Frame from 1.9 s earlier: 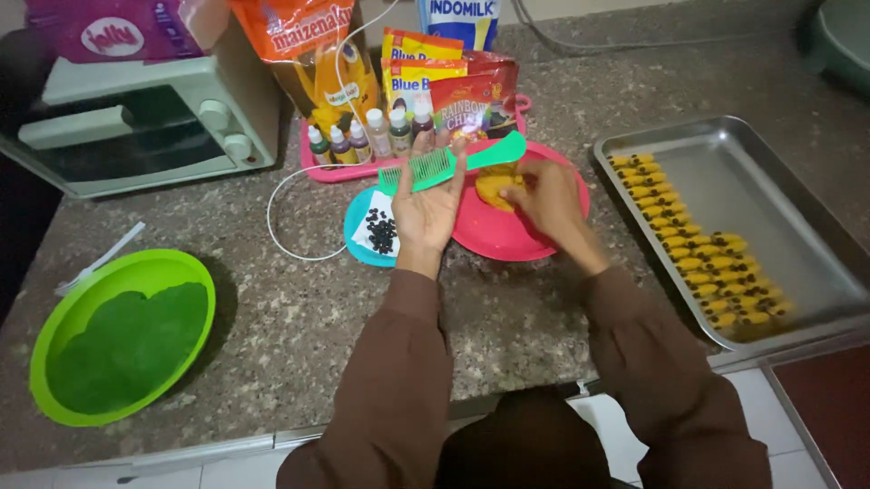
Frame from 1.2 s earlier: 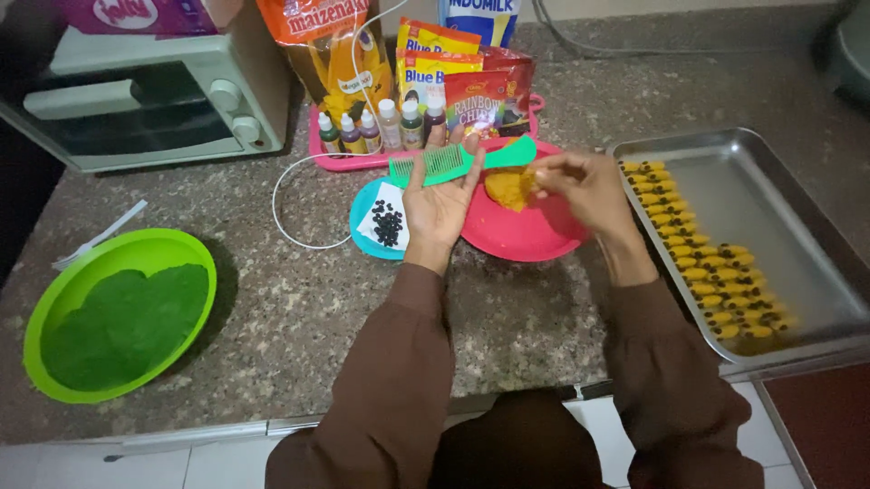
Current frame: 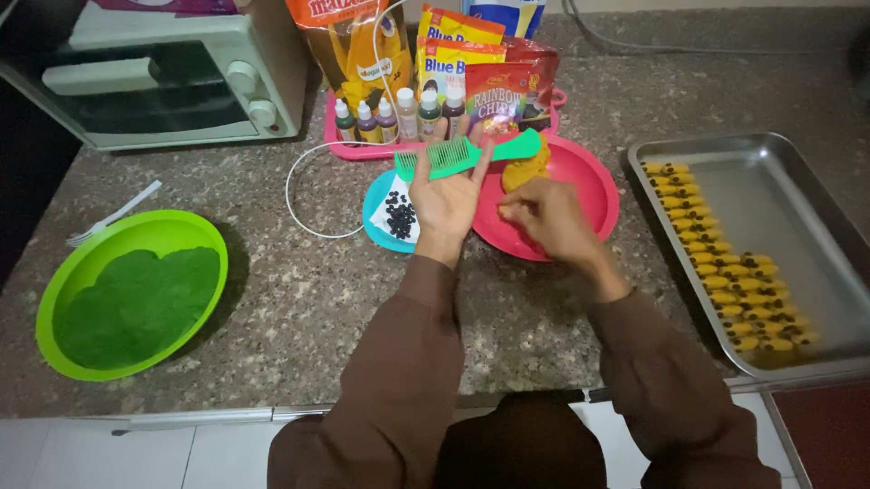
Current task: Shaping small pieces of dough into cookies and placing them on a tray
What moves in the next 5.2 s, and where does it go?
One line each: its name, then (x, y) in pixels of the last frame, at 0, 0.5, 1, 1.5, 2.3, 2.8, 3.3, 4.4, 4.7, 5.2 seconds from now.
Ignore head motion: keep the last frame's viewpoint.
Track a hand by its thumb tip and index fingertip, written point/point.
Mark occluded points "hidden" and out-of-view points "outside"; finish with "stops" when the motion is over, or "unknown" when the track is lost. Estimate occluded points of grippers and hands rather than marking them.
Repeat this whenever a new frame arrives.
green plastic comb: (469, 155) (475, 156) (477, 156) (478, 156) (510, 164) (516, 164) (489, 157) (488, 161) (494, 162) (499, 159)
small yellow dough piece: (504, 208) (500, 212) (497, 216) (493, 219) (483, 202) (484, 199) (466, 196) (467, 197) (471, 197) (482, 198)
left hand: (422, 145)/(443, 122) (425, 146)/(449, 121) (429, 146)/(452, 120) (431, 145)/(454, 120) (459, 143)/(502, 128) (466, 147)/(503, 126) (438, 150)/(463, 124) (439, 151)/(464, 125) (438, 133)/(485, 123) (461, 142)/(492, 125)
right hand: (501, 214)/(500, 200) (487, 220)/(484, 220) (507, 231)/(504, 231) (490, 217)/(486, 220) (489, 210)/(485, 195) (493, 198)/(488, 192) (549, 179)/(550, 173) (523, 188)/(518, 181) (480, 204)/(472, 185) (487, 178)/(487, 162)

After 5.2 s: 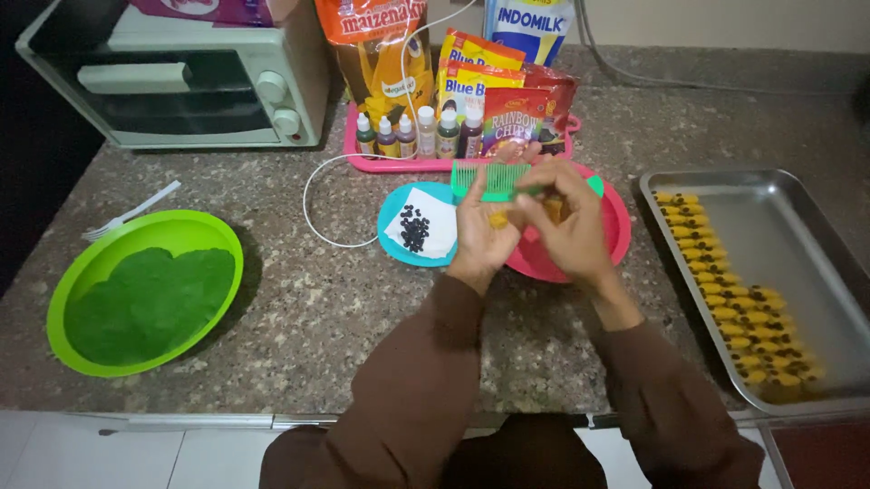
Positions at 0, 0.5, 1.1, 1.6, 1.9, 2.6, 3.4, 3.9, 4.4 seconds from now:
green plastic comb: (517, 182) (540, 194) (558, 204) (588, 221) (524, 185) (507, 194) (552, 215) (573, 229) (584, 238)
small yellow dough piece: (498, 219) hidden hidden hidden hidden (506, 224) (540, 216) (561, 211) hidden
left hand: (480, 163)/(511, 149) (467, 167)/(511, 138) (487, 145)/(538, 133) (488, 149)/(540, 138) (448, 187)/(473, 137) (473, 165)/(523, 145) (536, 182)/(592, 174) (547, 185)/(586, 182) (569, 199)/(600, 200)
right hand: (508, 201)/(508, 185) (436, 224)/(415, 145) (482, 183)/(481, 124) (514, 157)/(523, 105) (471, 196)/(478, 144) (516, 177)/(521, 121) (575, 139)/(591, 81) (591, 132)/(584, 92) (597, 131)/(595, 107)

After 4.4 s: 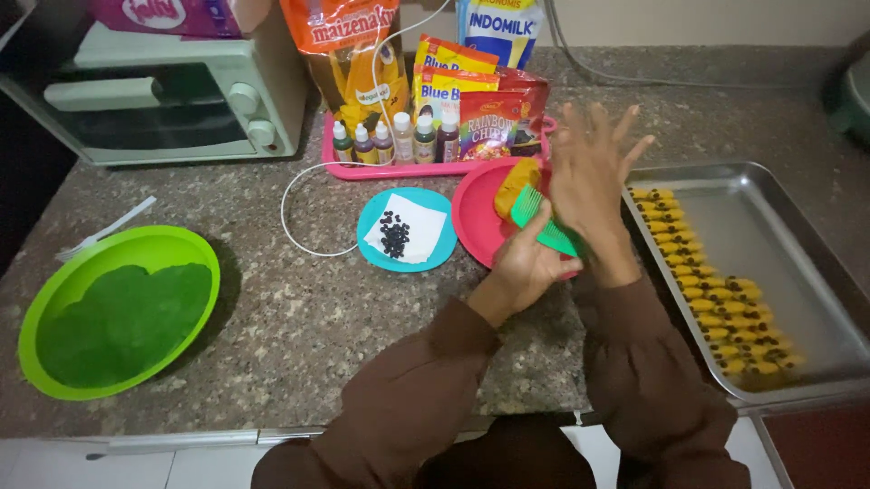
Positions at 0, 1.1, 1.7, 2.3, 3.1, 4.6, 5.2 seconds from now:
green plastic comb: (560, 238) (515, 195) (548, 232) (453, 195) (350, 194) (418, 235) (410, 221)
small yellow dough piece: hidden hidden hidden (419, 177) (316, 187) (405, 214) (392, 205)
left hand: (544, 200)/(575, 200) (473, 170)/(501, 156) (527, 189)/(559, 185) (397, 166)/(429, 145) (291, 181)/(319, 156) (399, 202)/(432, 200) (374, 191)/(407, 180)
right hand: (564, 133)/(563, 109) (485, 193)/(485, 180) (547, 141)/(535, 144) (572, 168)/(557, 179) (403, 232)/(397, 231) (405, 214)/(405, 209) (411, 207)/(402, 198)

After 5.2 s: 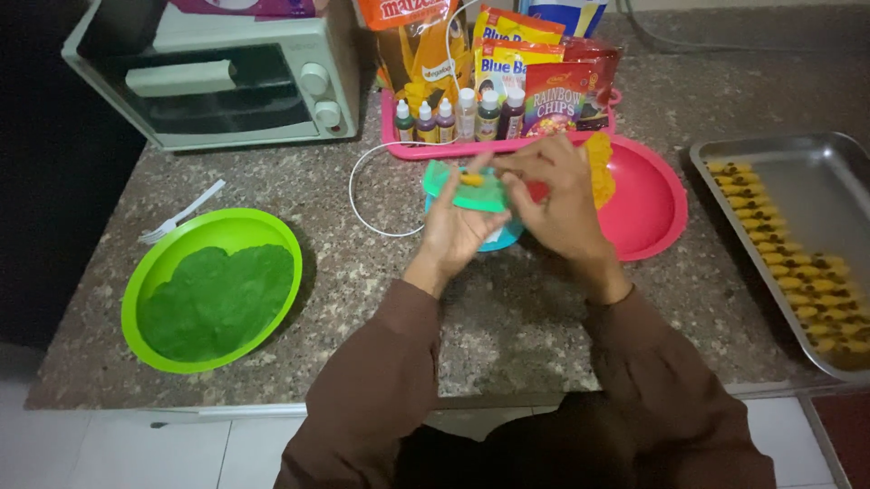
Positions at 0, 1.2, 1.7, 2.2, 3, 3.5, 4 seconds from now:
green plastic comb: (489, 196) (469, 179) (503, 197) (508, 197) (519, 203) (688, 252) (755, 277)
small yellow dough piece: (472, 179) (447, 168) (476, 177) (486, 184) (510, 182) (746, 184) (852, 233)
left hand: (456, 166)/(486, 153) (428, 160)/(456, 137) (463, 168)/(490, 150) (461, 168)/(494, 158) (483, 177)/(511, 172) (647, 206)/(686, 197) (733, 220)/(770, 228)
right hand: (506, 181)/(497, 171) (470, 193)/(469, 186) (474, 190)/(479, 185) (477, 188)/(477, 171) (515, 189)/(517, 176) (742, 197)/(746, 178) (855, 237)/(854, 229)

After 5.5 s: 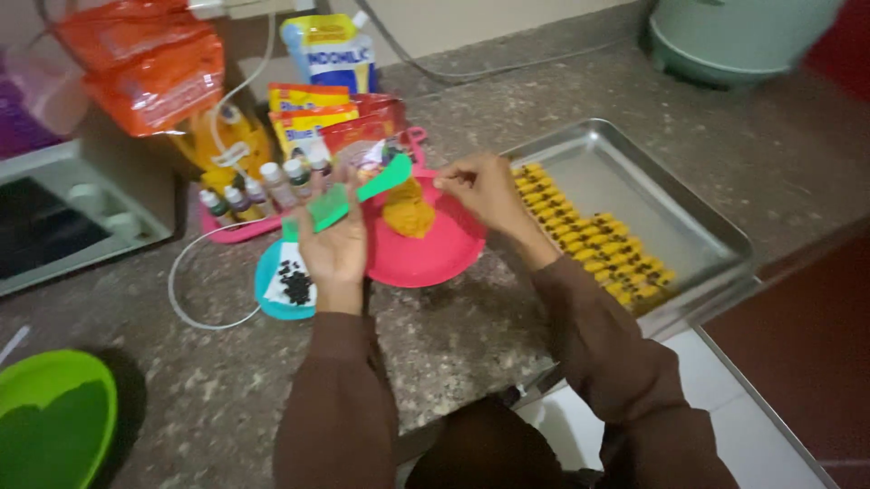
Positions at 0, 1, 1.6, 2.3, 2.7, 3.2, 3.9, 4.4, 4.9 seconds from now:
green plastic comb: (347, 200) (353, 203) (349, 204) (351, 204) (348, 205) (348, 205) (350, 205) (345, 207) (364, 205)
small yellow dough piece: hidden hidden hidden hidden hidden hidden (436, 214) (417, 214) (370, 234)
left hand: (302, 203)/(317, 173) (302, 206)/(318, 176) (301, 206)/(316, 177) (303, 207)/(318, 179) (303, 208)/(318, 181) (301, 208)/(316, 181) (302, 209)/(318, 180) (300, 209)/(314, 182) (322, 199)/(341, 174)
right hand: (442, 187)/(441, 180) (415, 212)/(417, 208) (425, 203)/(418, 202) (427, 203)/(420, 202) (427, 209)/(423, 208) (433, 213)/(425, 208) (440, 214)/(435, 210) (415, 218)/(411, 212) (381, 242)/(366, 221)

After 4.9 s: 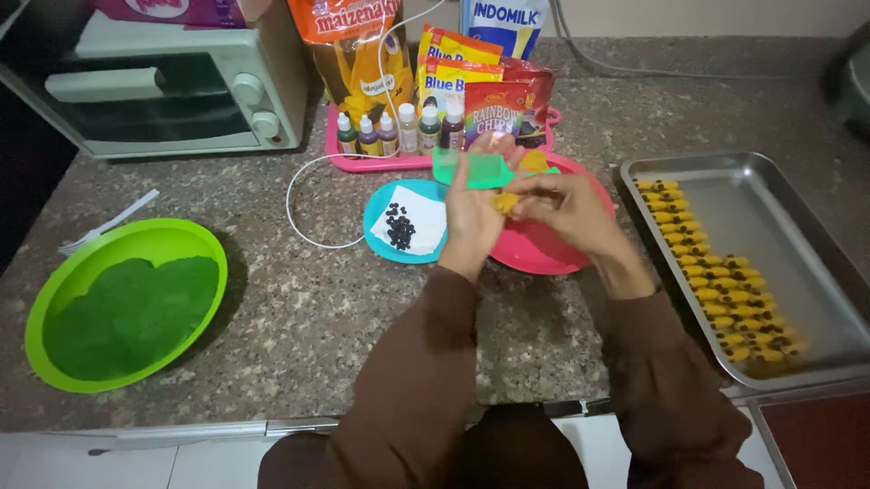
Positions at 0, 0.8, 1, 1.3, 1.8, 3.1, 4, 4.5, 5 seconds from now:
green plastic comb: (498, 171) (510, 171) (515, 174) (517, 169) (510, 174) (515, 177) (537, 188) (555, 189) (533, 189)
small yellow dough piece: (506, 202) (493, 203) (501, 207) (502, 204) (487, 207) (491, 209) hidden hidden (516, 222)
left hand: (460, 154)/(485, 134) (472, 153)/(506, 134) (480, 153)/(513, 134) (479, 150)/(513, 130) (468, 153)/(504, 133) (459, 133)/(529, 142) (503, 168)/(495, 112) (484, 147)/(525, 128) (488, 160)/(534, 145)
right hand: (514, 213)/(506, 188) (499, 198)/(492, 191) (506, 185)/(507, 183) (501, 189)/(498, 189) (491, 198)/(484, 191) (493, 220)/(488, 203) (479, 170)/(509, 133) (488, 178)/(484, 127) (565, 132)/(557, 78)

